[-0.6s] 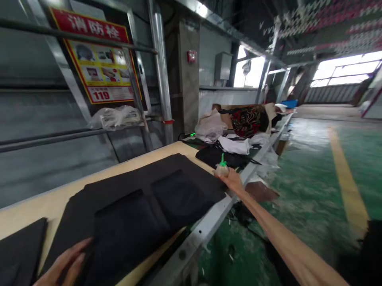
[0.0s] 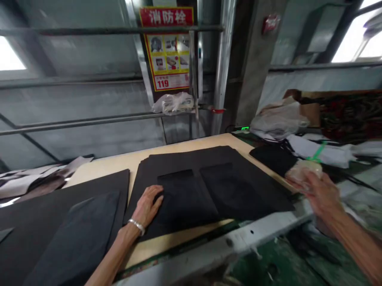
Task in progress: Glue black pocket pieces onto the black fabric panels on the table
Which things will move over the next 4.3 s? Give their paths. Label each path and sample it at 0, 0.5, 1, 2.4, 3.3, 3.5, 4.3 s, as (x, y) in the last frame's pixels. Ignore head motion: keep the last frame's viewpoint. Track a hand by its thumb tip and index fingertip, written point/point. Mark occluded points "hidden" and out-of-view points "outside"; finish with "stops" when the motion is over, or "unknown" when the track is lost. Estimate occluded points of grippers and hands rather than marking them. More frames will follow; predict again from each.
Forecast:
glue bottle with green nozzle: (245, 177) (198, 175) (170, 174) (166, 175) (190, 172) (175, 175) (192, 170)

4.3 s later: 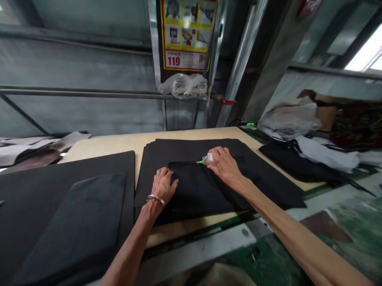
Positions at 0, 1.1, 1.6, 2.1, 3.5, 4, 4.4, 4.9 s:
glue bottle with green nozzle: (210, 160) (276, 159) (259, 162) (256, 160) (246, 162) (250, 161) (240, 162) (257, 161)
left hand: (175, 179)/(174, 174) (175, 179)/(173, 175) (175, 178)/(172, 172) (225, 182)/(224, 174) (228, 187)/(228, 179) stops
right hand: (208, 166)/(208, 155) (269, 162)/(276, 154) (256, 165)/(259, 158) (252, 165)/(255, 157) (246, 168)/(243, 160) (249, 168)/(246, 159) (239, 168)/(239, 159) (257, 165)/(253, 159)

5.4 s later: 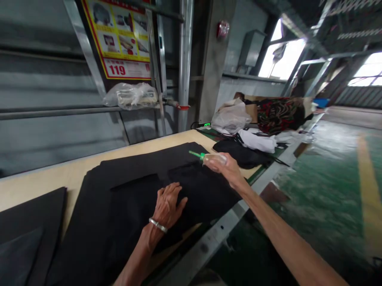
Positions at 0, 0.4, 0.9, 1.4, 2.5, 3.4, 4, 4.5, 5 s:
glue bottle with green nozzle: (214, 160) (243, 155) (242, 160) (244, 166) stops
black fabric pocket piece: (195, 190) (195, 190) (195, 190) (195, 190) (192, 192) (195, 174) (209, 180) stops
left hand: (183, 197)/(183, 188) (183, 197)/(183, 188) (182, 198)/(182, 191) (182, 197)/(182, 190) (170, 191)/(177, 188) (188, 142)/(188, 145) (213, 153)/(216, 151) (205, 206)/(210, 197) (205, 201)/(209, 194)
right hand: (212, 161)/(216, 156) (249, 155)/(245, 153) (241, 164)/(246, 161) (239, 179)/(238, 172) (210, 199)/(205, 202) (227, 174)/(227, 174) (236, 178)/(237, 179) stops

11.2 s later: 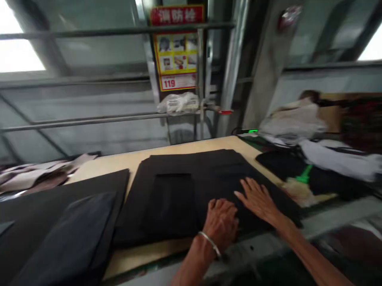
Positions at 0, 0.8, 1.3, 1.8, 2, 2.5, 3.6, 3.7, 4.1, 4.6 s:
black fabric pocket piece: (169, 203) (169, 203) (169, 203) (169, 203) (169, 203) (169, 203) (169, 203) (169, 203) (169, 203) (177, 198)
left hand: (241, 221)/(242, 215) (269, 194)/(257, 183) (254, 173)/(247, 168) (241, 179)/(231, 170) (236, 176)/(225, 167) (231, 178)/(221, 169) (230, 180)/(222, 168) (228, 177)/(221, 165) (209, 175)/(209, 169) (206, 243)/(201, 227)
right hand: (234, 192)/(239, 181) (242, 202)/(240, 183) (238, 196)/(241, 183) (237, 196)/(242, 182) (236, 195)/(242, 182) (231, 224)/(227, 201) (232, 164)/(237, 164) (240, 160)/(238, 165) (229, 175)/(226, 172) (194, 173)/(193, 173)

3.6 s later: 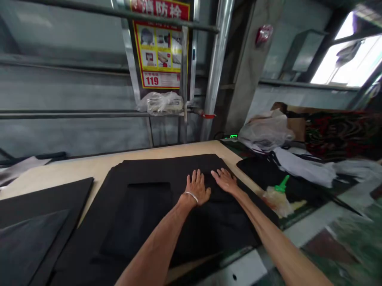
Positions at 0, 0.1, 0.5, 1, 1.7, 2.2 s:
black fabric pocket piece: (141, 218) (141, 218) (141, 218) (149, 213) (152, 202) (160, 209)
left hand: (209, 188)/(202, 174) (207, 184)/(201, 171) (187, 186)/(188, 178) (177, 279)/(172, 257) (115, 259)/(125, 259) outside
right hand: (212, 170)/(217, 170) (220, 166)/(218, 171) (208, 184)/(205, 180) (170, 183)/(170, 181) (173, 169)/(176, 170) (186, 163)/(189, 168)

